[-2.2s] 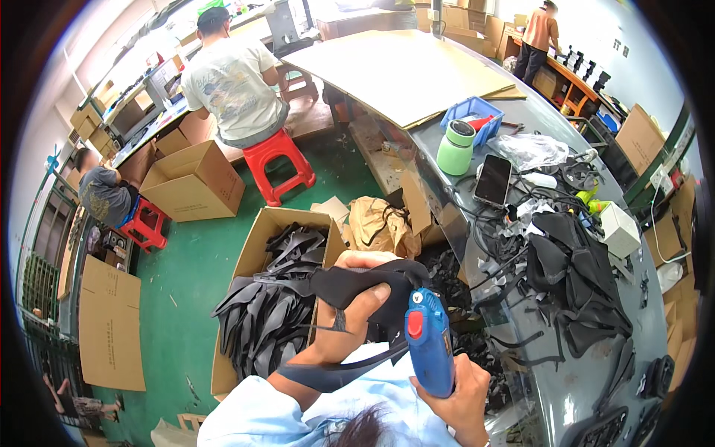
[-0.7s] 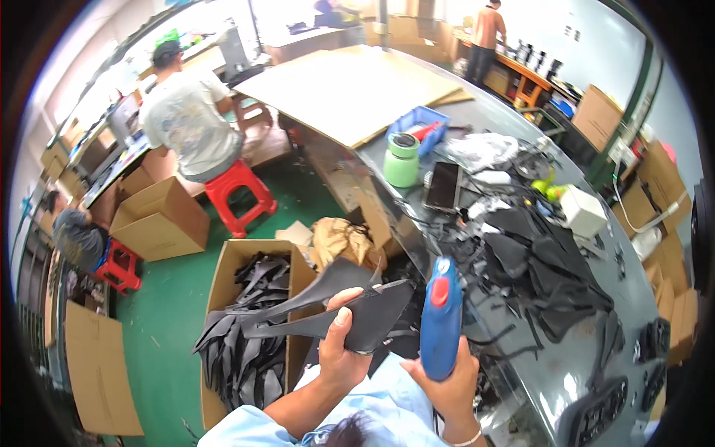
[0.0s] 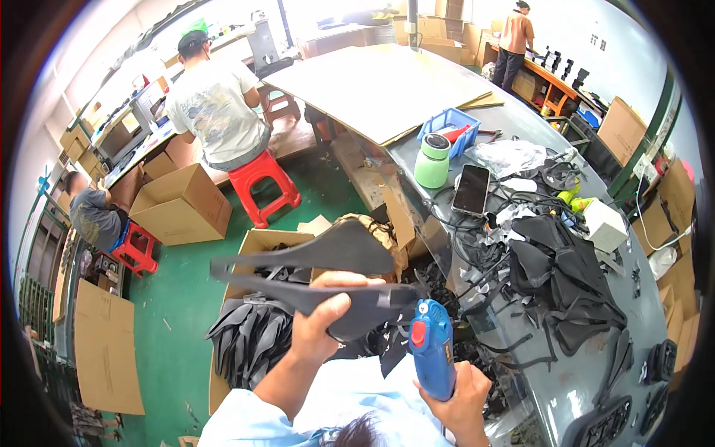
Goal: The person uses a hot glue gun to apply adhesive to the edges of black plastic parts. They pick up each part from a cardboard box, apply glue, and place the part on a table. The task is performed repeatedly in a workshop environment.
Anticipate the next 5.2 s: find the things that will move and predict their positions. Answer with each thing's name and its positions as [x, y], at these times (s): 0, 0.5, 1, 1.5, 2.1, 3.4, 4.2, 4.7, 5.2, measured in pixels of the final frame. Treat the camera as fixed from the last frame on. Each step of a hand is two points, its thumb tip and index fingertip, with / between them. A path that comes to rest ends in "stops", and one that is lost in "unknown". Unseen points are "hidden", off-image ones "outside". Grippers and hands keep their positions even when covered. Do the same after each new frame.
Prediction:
blue power tool with red button: [432, 350] [423, 356] [438, 350] [436, 353] [458, 367] [531, 369] [569, 307] [596, 341] [545, 323]
black saddle-shaped part: [333, 285] [326, 269] [339, 287] [246, 320] hidden hidden hidden hidden hidden
black saddle-shaped part: hidden hidden hidden hidden [540, 268] [511, 209] [517, 321] [465, 227] [479, 302]
black saddle-shaped part: hidden hidden hidden hidden hidden [509, 192] [501, 255] [530, 286] [526, 287]
left hand: [340, 302]/[361, 279] [352, 297]/[372, 281] [335, 288]/[337, 284] [278, 285]/[283, 287] [500, 285]/[499, 287] [522, 214]/[519, 221] [519, 353]/[534, 332] [413, 195]/[430, 208] [423, 296]/[451, 307]
right hand: [417, 386]/[449, 379] [425, 388]/[445, 382] [424, 384]/[450, 377] [427, 389]/[449, 376] [437, 392]/[465, 391] [498, 381]/[507, 383] [540, 325]/[554, 321] [572, 344]/[576, 345] [500, 346]/[514, 339]

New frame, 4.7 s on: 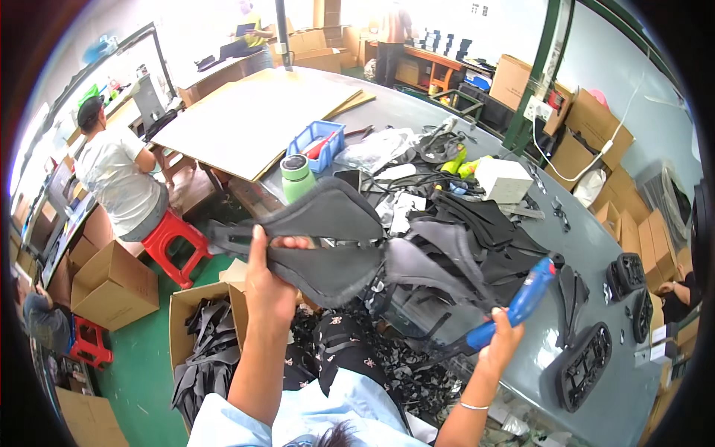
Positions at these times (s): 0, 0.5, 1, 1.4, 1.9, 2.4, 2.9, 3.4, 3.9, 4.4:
blue power tool with red button: [527, 296] [447, 304] [419, 307] [389, 327] [414, 311] [335, 371] [339, 367] [407, 302] [371, 320] [329, 377]
black saddle-shaped part: [315, 244] [362, 307] [340, 326] [342, 365] [317, 351] [277, 323] [299, 315] [339, 375] [257, 369] [209, 370]
black saddle-shaped part: [438, 266] [391, 287] stops
left hand: [259, 230]/[280, 236] [306, 317]/[336, 319] [301, 343]/[337, 351] [334, 355]/[325, 321] [289, 338]/[297, 327] [269, 337]/[266, 321] [297, 348]/[292, 328] [308, 393]/[322, 389] [270, 365]/[303, 333] [224, 370]/[235, 328]
right hand: [499, 309]/[506, 307] [404, 340]/[419, 329] [381, 346]/[404, 331] [374, 372]/[391, 346] [376, 366]/[396, 347] [331, 406]/[359, 396] [334, 406]/[366, 391] [361, 359]/[379, 341] [339, 381]/[362, 360] [324, 415]/[358, 399]

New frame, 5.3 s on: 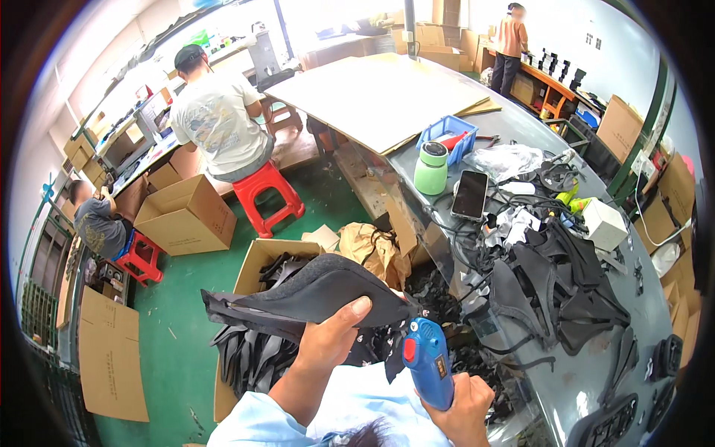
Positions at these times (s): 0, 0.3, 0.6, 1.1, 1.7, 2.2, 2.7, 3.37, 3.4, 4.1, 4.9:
blue power tool with red button: [428, 362] [425, 362] [424, 362] [423, 362] [418, 369] [420, 368] [451, 353] [392, 377] [397, 375] [418, 365] [411, 375]
black saddle-shaped part: [315, 297] [316, 306] [316, 311] [314, 312] [362, 268] [364, 314] [375, 313] [337, 310] [337, 310] [309, 338] [288, 273]
left hand: [356, 305]/[366, 282] [374, 312]/[377, 289] [362, 306]/[363, 284] [387, 316]/[388, 294] [396, 334]/[409, 316] [411, 342]/[419, 323] [410, 355]/[416, 341] [353, 286]/[358, 263] [354, 287]/[356, 267] [377, 318]/[379, 296] [372, 338]/[383, 325]
right hand: [425, 389]/[451, 388] [423, 396]/[447, 387] [422, 397]/[447, 389] [410, 401]/[442, 392] [414, 404]/[442, 394] [400, 412]/[439, 397] [415, 395]/[453, 383] [391, 414]/[417, 399] [392, 412]/[421, 398] [406, 402]/[443, 393] [419, 407]/[443, 398]

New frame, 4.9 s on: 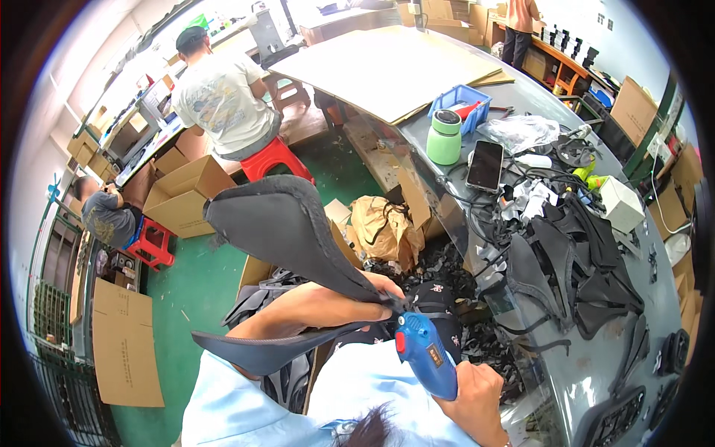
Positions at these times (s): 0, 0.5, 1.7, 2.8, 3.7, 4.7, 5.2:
blue power tool with red button: [426, 355] [414, 356] [431, 341] [460, 327] [534, 275] [534, 306] [444, 340]
black saddle-shaped part: [296, 246] [320, 264] [346, 292] [386, 337] [424, 312] [396, 312] [325, 291]
left hand: [385, 317]/[398, 302] [403, 322]/[416, 306] [372, 288]/[360, 263] [404, 346]/[425, 306] [401, 329]/[422, 316] [397, 336]/[414, 319] [330, 313]/[351, 280]
right hand: [433, 390]/[458, 382] [416, 391]/[447, 383] [410, 386]/[448, 375] [430, 368]/[465, 357] [479, 318]/[496, 314] [477, 325]/[509, 321] [428, 369]/[462, 366]

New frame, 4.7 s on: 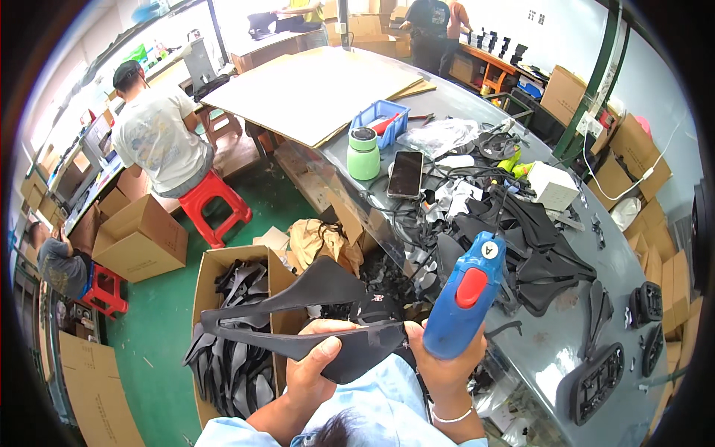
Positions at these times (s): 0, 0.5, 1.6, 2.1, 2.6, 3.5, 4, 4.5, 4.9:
blue power tool with red button: [464, 297] [383, 343] [377, 349] [390, 338] [390, 335] [506, 337] [482, 282] [465, 285] [458, 287]
black saddle-shaped part: [324, 322] [255, 309] [227, 291] [268, 305] [229, 338] hidden hidden hidden hidden
black saddle-shaped part: [475, 263] [475, 263] [475, 263] [475, 263] [475, 263] [451, 266] [410, 328] [396, 332] [383, 333]
left hand: [331, 344]/[346, 327] [264, 330]/[280, 299] [276, 317]/[289, 295] [268, 302]/[268, 297] [271, 330]/[272, 330] [437, 278]/[452, 272] [397, 345]/[405, 341] [370, 313]/[378, 303] [348, 311]/[358, 307]
right hand: [411, 324]/[441, 314] [374, 373]/[406, 364] [386, 371]/[406, 365] [387, 370]/[411, 361] [383, 372]/[413, 359] [466, 353]/[485, 352] [454, 314]/[471, 304] [437, 317]/[461, 314] [434, 319]/[456, 314]

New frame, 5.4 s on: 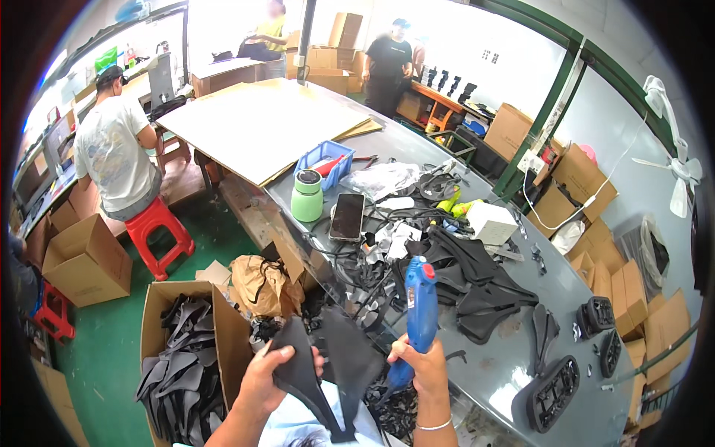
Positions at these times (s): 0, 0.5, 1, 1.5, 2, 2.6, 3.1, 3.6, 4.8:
blue power tool with red button: [421, 306] [345, 369] [332, 376] [334, 375] [379, 330] [337, 336] [350, 328] [372, 319] [323, 380]
black saddle-shaped part: [327, 363] [302, 320] [300, 317] [314, 320] [327, 383] [339, 393] [330, 385] [294, 380] [230, 374]
left hand: [288, 351]/[301, 340] [267, 338]/[276, 306] [275, 361]/[274, 317] [285, 361]/[288, 323] [320, 372]/[328, 358] [328, 372]/[328, 368] [319, 359]/[318, 354] [305, 368]/[329, 352] [248, 361]/[254, 322]
right hand: [396, 347]/[400, 344] [331, 404]/[362, 392] [325, 412]/[355, 400] [329, 409]/[356, 398] [347, 376]/[377, 362] [342, 381]/[361, 358] [344, 370]/[367, 355] [349, 368]/[367, 350] [318, 414]/[348, 401]

